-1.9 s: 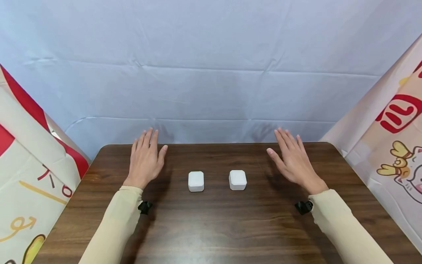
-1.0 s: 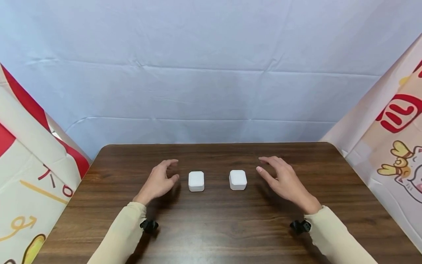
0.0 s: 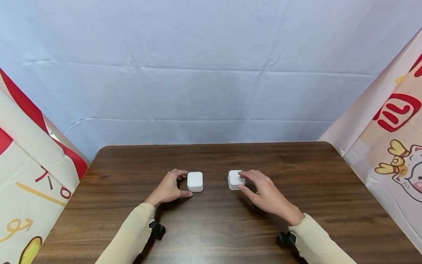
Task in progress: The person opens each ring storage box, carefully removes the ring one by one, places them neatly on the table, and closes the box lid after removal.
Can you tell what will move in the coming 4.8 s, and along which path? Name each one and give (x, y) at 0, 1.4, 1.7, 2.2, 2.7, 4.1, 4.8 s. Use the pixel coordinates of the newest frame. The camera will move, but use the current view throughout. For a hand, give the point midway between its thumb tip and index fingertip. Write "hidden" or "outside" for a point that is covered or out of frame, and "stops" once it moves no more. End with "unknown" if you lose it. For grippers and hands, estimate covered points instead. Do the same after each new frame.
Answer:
right hand: (242, 180) (210, 177) (204, 178) (200, 180) stops

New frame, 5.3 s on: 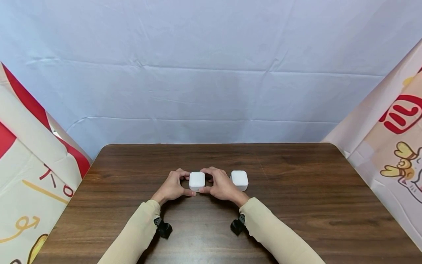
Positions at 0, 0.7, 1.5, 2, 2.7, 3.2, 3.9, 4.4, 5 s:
right hand: (203, 181) (203, 181) (203, 180) (203, 178) (204, 178) (204, 176) (205, 174) (205, 172) (205, 170)

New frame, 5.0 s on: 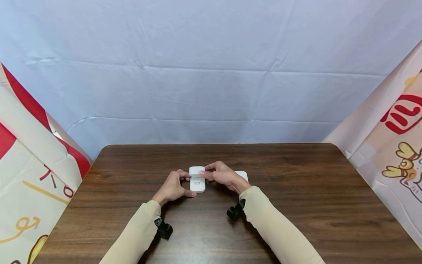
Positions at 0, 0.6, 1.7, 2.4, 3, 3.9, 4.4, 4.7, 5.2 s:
right hand: (205, 171) (205, 170) (211, 176) (203, 183) stops

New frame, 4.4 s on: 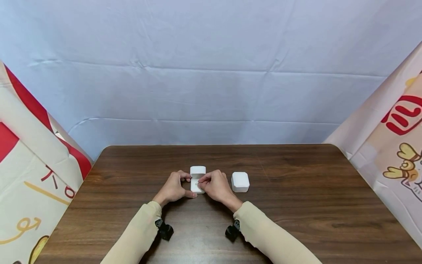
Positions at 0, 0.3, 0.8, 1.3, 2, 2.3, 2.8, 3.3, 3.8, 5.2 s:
small silver ring: (198, 184) (198, 184) (198, 184) (199, 191) (200, 209) (200, 214) stops
right hand: (203, 184) (203, 183) (203, 183) (204, 190) (206, 208) (206, 211) (206, 212) (205, 212) (205, 212) (211, 187)

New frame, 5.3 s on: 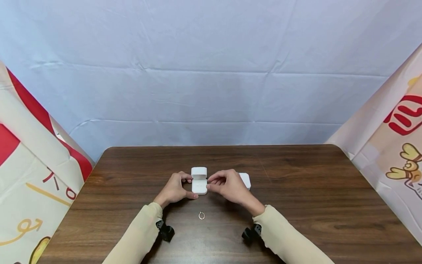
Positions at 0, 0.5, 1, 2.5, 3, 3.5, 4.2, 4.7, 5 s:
right hand: (212, 184) (212, 172) (210, 168) (207, 173) (207, 174) (206, 177) (207, 183) stops

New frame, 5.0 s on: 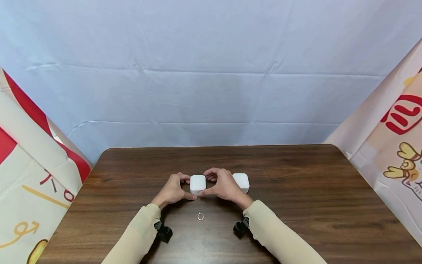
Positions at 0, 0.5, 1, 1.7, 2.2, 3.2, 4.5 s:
left hand: (200, 189) (199, 187) (211, 176) (239, 177) (241, 180) (243, 182) (245, 181)
right hand: (206, 184) (221, 178) (247, 175) (251, 183) (249, 185) (247, 186) (246, 187)

